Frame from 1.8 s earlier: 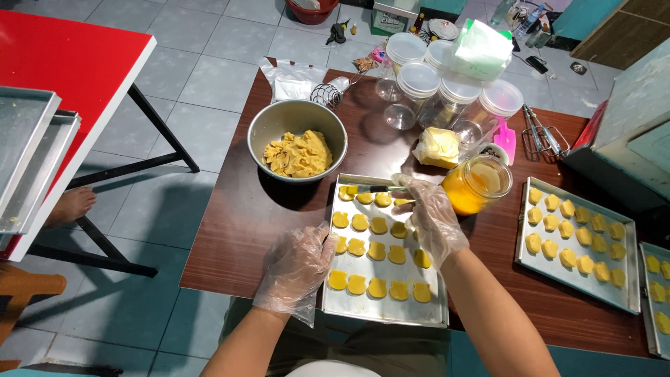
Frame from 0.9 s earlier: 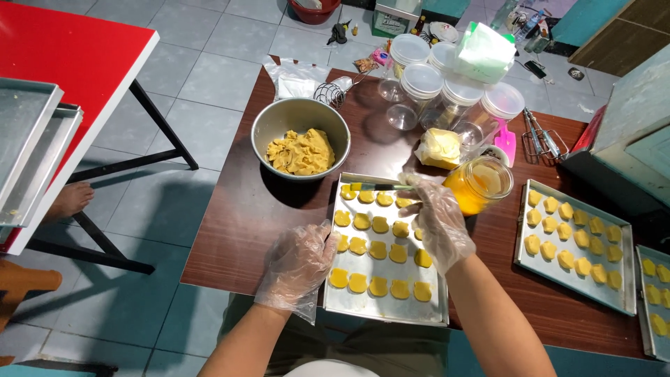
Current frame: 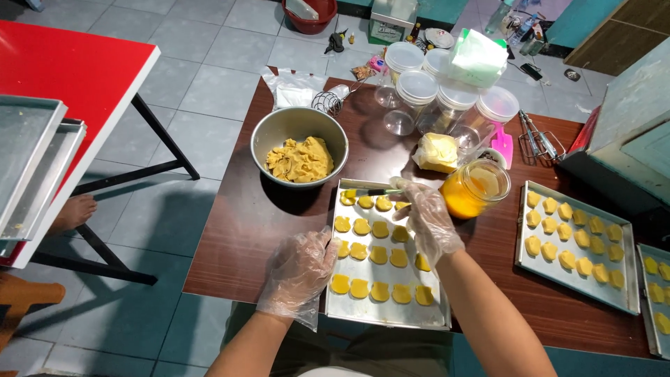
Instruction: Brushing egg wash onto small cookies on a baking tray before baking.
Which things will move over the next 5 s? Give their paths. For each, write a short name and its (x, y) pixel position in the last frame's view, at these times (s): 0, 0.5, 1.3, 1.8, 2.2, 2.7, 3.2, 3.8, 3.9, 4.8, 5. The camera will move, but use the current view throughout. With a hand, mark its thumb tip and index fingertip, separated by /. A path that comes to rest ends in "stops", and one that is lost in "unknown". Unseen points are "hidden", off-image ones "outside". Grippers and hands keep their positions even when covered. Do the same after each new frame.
pastry brush with green handle: (381, 193) (392, 196) (393, 204) (398, 204) (415, 206) (401, 202) (392, 196) (395, 197) (394, 198) (420, 201) (429, 199)
right hand: (400, 182)/(395, 186) (414, 188)/(413, 192) (414, 196)/(414, 199) (425, 196)/(423, 199) (442, 202)/(435, 202) (422, 196)/(419, 201) (415, 190)/(411, 190) (416, 190)/(413, 194) (415, 191)/(412, 194) (441, 196)/(438, 195) (456, 197)/(452, 194)

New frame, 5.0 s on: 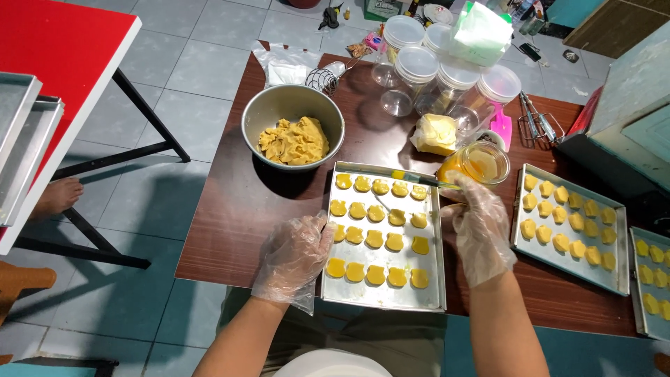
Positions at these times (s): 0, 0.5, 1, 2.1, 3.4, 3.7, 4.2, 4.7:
pastry brush with green handle: (428, 181) (426, 187) (413, 190) (413, 187) (431, 194) (425, 194) (442, 196) (432, 196)
left hand: (340, 233)/(331, 230) (340, 236)/(331, 230) (341, 233)/(332, 228) (339, 231)/(332, 227) (328, 237)/(328, 228) (323, 238)/(326, 230) (330, 231)/(321, 218) (331, 232)/(322, 219)
right hand: (456, 179)/(452, 176) (452, 185)/(447, 184) (439, 185)/(436, 185) (435, 182)/(434, 184) (465, 198)/(453, 189) (456, 195)/(444, 189) (469, 194)/(459, 200) (458, 194)/(452, 192)

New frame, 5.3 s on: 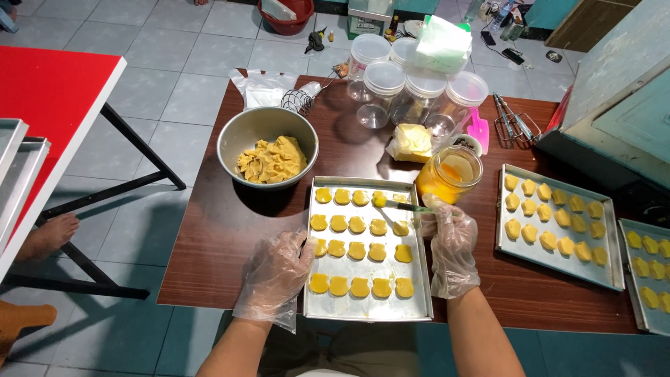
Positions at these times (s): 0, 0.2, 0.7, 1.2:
pastry brush with green handle: (406, 206) (424, 204) (421, 207) (416, 204)
left hand: (306, 257)/(309, 240) (313, 248)/(307, 245) (321, 247)/(313, 243) (311, 257)/(309, 238)
right hand: (438, 202)/(429, 199) (457, 201)/(450, 200) (452, 202)/(445, 200) (446, 202)/(439, 198)

